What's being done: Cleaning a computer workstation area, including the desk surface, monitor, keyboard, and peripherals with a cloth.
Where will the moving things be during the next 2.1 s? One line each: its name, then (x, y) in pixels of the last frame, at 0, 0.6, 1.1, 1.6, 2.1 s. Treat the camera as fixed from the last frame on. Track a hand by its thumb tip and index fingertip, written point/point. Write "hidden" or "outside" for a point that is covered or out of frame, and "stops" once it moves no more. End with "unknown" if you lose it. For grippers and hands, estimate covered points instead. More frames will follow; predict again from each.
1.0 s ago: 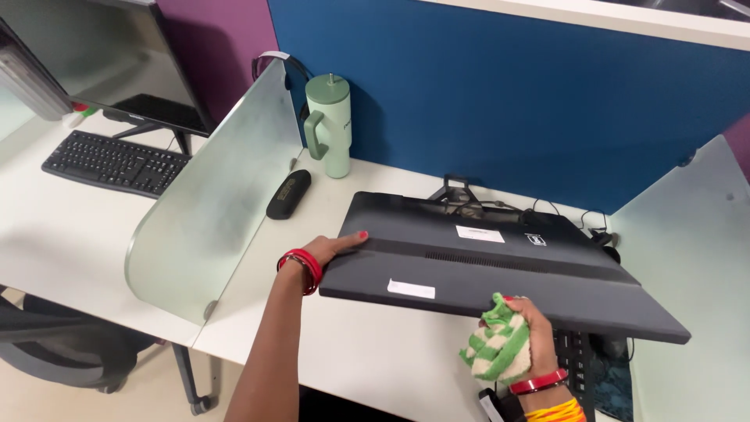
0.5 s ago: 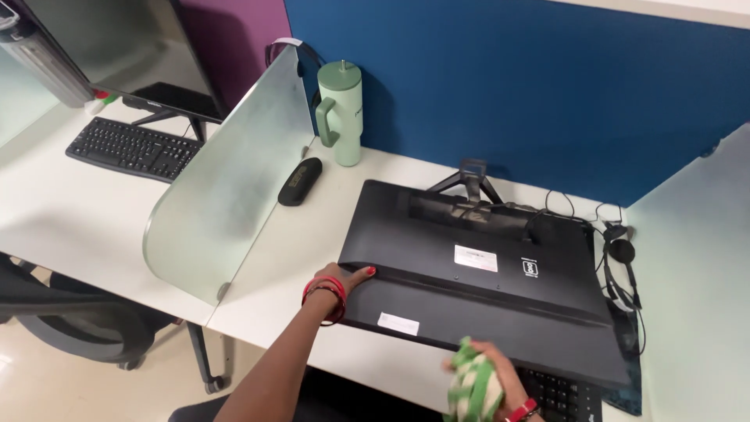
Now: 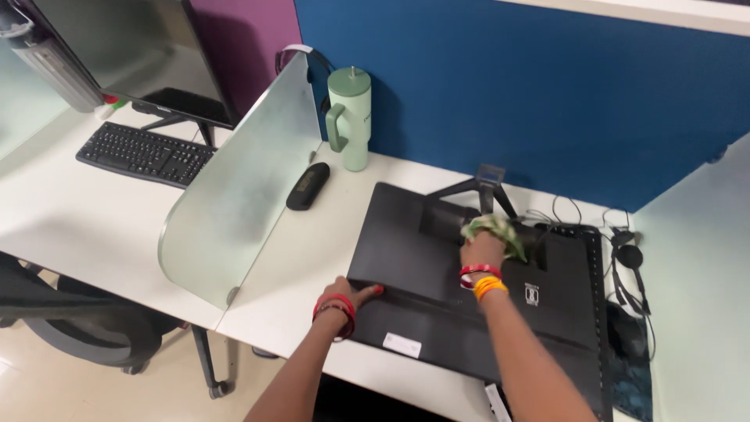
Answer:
green and white checked cloth: (495, 232) (505, 232) (454, 213) (475, 220) (469, 215)
right hand: (476, 239)/(484, 234) (479, 234)/(485, 228) (445, 242)/(443, 233) (473, 255)/(475, 239) (462, 235)/(473, 225)

